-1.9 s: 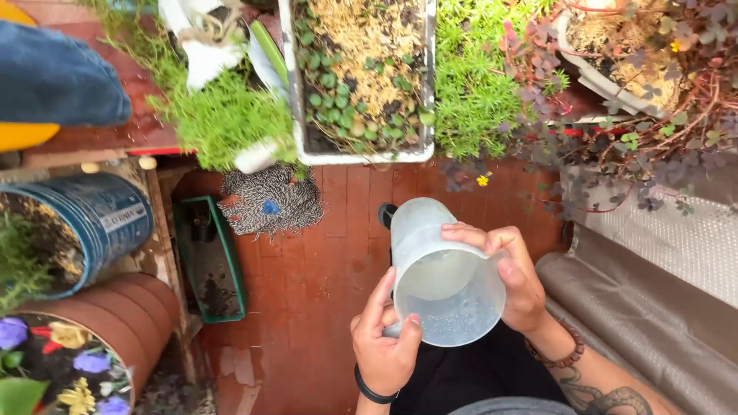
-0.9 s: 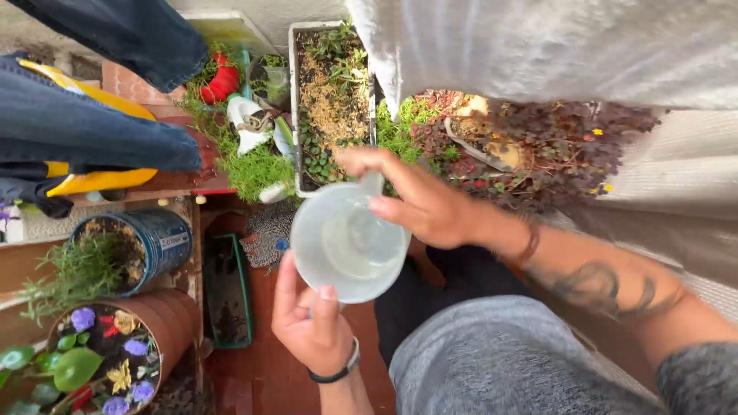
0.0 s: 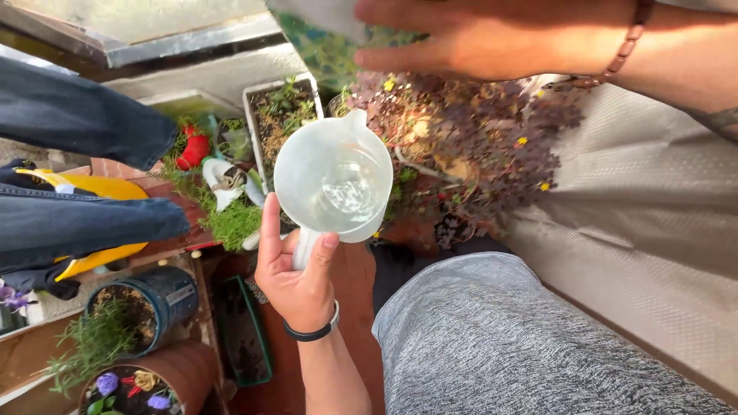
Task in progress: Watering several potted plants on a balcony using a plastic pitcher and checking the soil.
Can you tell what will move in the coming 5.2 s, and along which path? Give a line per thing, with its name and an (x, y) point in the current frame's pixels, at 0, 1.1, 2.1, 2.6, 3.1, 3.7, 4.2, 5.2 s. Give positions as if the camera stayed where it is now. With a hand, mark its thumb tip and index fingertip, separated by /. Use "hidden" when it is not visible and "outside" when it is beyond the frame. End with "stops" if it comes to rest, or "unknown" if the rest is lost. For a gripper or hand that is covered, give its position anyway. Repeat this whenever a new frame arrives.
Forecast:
translucent plastic pitcher: (334, 179) (269, 175) (47, 273) (40, 277) (249, 274) (510, 248) (641, 171) (550, 53)
white towels: (329, 14) hidden hidden hidden (461, 44) (205, 56) (205, 56) outside
left hand: (329, 232)/(267, 202) (265, 229)/(197, 196) (43, 334)/outside (34, 337)/outside (226, 333)/(177, 278) (460, 318)/(404, 206) (588, 184)/(570, 104) unknown

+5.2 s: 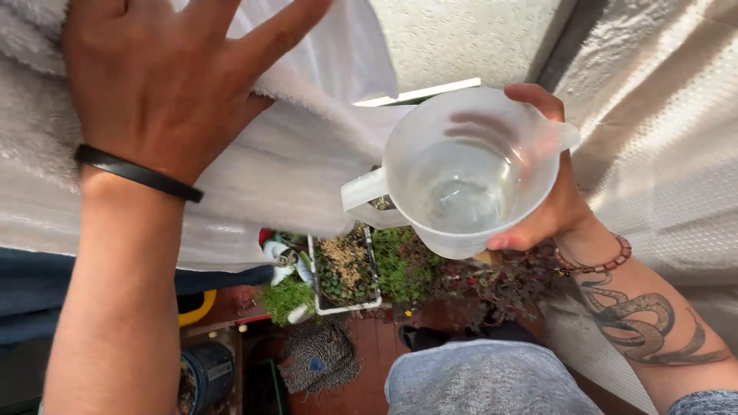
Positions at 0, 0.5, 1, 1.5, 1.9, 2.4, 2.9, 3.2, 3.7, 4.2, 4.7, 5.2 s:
translucent plastic pitcher: (467, 171) (390, 131) (259, 102) (244, 166) (422, 206) (528, 234) (476, 256) (454, 266) (403, 261) (368, 254) (385, 253) (401, 249)
white towels: (219, 144) outside outside outside (75, 127) (270, 212) stops
left hand: (241, 26)/outside (231, 1)/(248, 19) outside (99, 93)/(71, 116) (194, 137)/(211, 122) (417, 241)/(446, 245) (398, 275)/(408, 296) (391, 281)/(393, 301) (354, 289)/(368, 306) (328, 292)/(347, 306) (347, 276)/(361, 297) (370, 258)/(376, 282)
right hand: (493, 243)/(511, 92) (413, 206)/(446, 14) (293, 176)/outside (271, 246)/(292, 49) (443, 293)/(484, 114) (556, 302)/(567, 177) (512, 299)/(503, 208) (478, 306)/(476, 242) (463, 278)/(457, 254) (472, 249)/(464, 233) (476, 245)/(470, 232) (489, 244)/(484, 231)

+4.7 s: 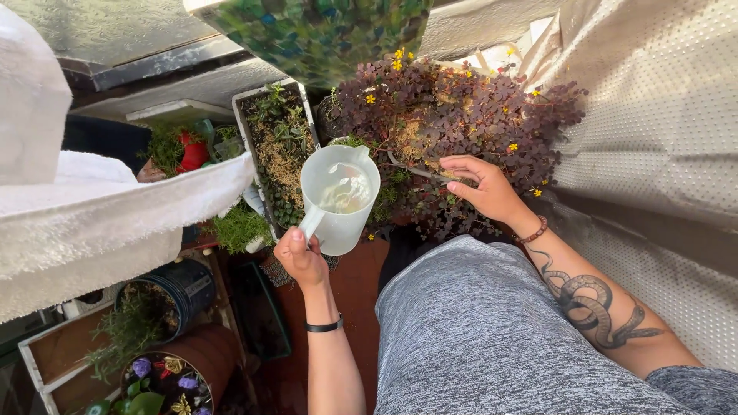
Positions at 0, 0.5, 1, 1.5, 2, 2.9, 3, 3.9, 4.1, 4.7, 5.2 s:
translucent plastic pitcher: (339, 196) (359, 188) (370, 185) (367, 183) (369, 188) (363, 194) (364, 195) (367, 199) (363, 199) (359, 204) (356, 208)
left hand: (295, 231)/(315, 248) (321, 206)/(332, 228) (335, 198)/(342, 221) (332, 193)/(339, 219) (335, 198)/(338, 226) (330, 202)/(334, 228) (332, 203)/(333, 230) (336, 208)/(334, 233) (332, 208)/(334, 234) (328, 214)/(330, 240) (326, 213)/(328, 240)
right hand: (447, 184)/(441, 166) (462, 181)/(459, 164) (472, 176)/(467, 157) (470, 172)/(464, 155) (468, 178)/(463, 160) (465, 179)/(459, 161) (464, 180)/(458, 163) (465, 185)/(459, 168) stops

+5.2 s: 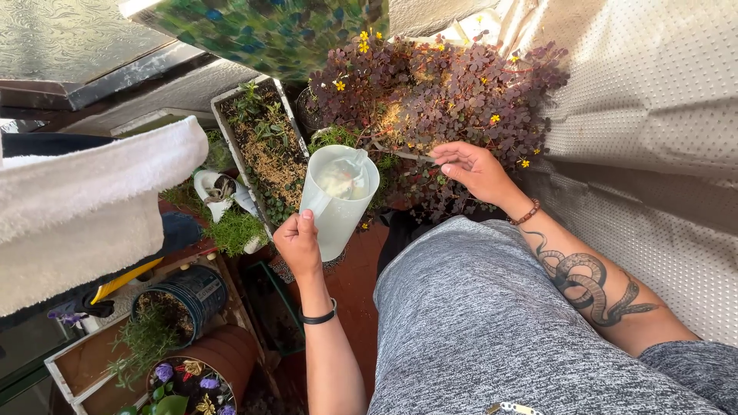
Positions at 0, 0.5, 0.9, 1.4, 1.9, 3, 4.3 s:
translucent plastic pitcher: (339, 199) (344, 199) (343, 198) (351, 194) stops
left hand: (309, 208)/(315, 235) (316, 210)/(317, 235) (314, 205)/(318, 233) (323, 203)/(324, 229) (329, 201)/(333, 227) (328, 211)/(335, 237) (330, 212)/(336, 236)
right hand: (441, 167)/(433, 149) (446, 159)/(435, 143) (453, 155)/(444, 138) (459, 153)/(452, 134) (442, 182)/(435, 155) (406, 186)/(421, 154) (397, 190)/(404, 152)

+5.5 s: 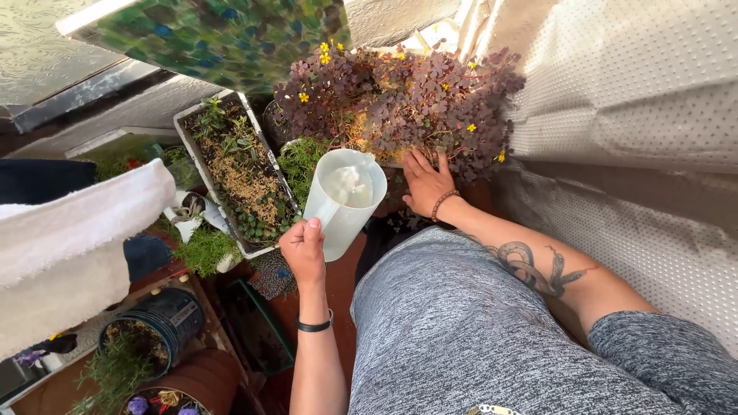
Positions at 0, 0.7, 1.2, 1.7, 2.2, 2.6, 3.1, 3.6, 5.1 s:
translucent plastic pitcher: (345, 201) (346, 197) (346, 177) (344, 169) (346, 170) (347, 170) (350, 172) stops
left hand: (317, 218)/(323, 241) (318, 209)/(325, 238) (312, 186)/(323, 219) (313, 178)/(321, 208) (315, 179)/(321, 210) (316, 178)/(324, 208) (322, 180)/(327, 209) (328, 179)/(330, 208) (325, 186)/(329, 214)
right hand: (403, 197)/(404, 163) (394, 197)/(393, 162) (409, 142)/(394, 135) (418, 123)/(394, 120) (395, 120)/(394, 118) (393, 130)/(393, 114) (391, 129)/(389, 118) stops

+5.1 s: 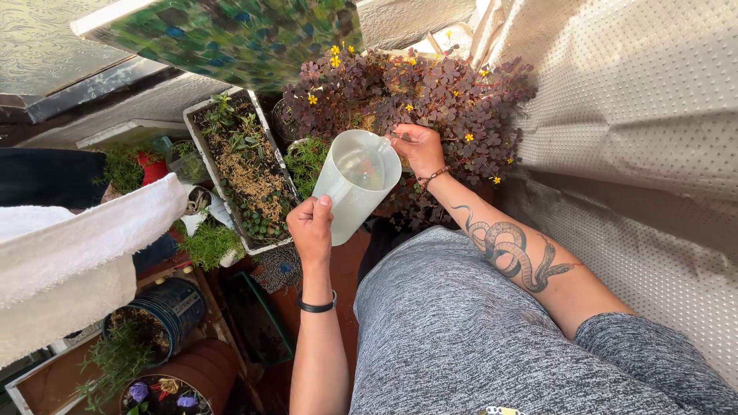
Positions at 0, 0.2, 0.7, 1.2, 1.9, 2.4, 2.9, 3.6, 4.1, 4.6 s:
translucent plastic pitcher: (356, 183) (357, 183) (358, 184) (355, 184) (355, 189) (357, 193) (356, 201) stops
left hand: (327, 194)/(330, 221) (327, 194)/(332, 220) (329, 194)/(332, 221) (328, 194)/(331, 222) (331, 193)/(333, 220) (334, 199)/(336, 226) (335, 206)/(336, 233) (333, 211)/(337, 236) stops
right hand: (392, 139)/(397, 125) (391, 145)/(394, 126) (391, 143)/(395, 125) (402, 148)/(394, 125) (446, 132)/(434, 121) (433, 160)/(417, 151) (437, 161)/(419, 149) (426, 174)/(408, 169) (412, 184)/(405, 165) (408, 186)/(404, 161)

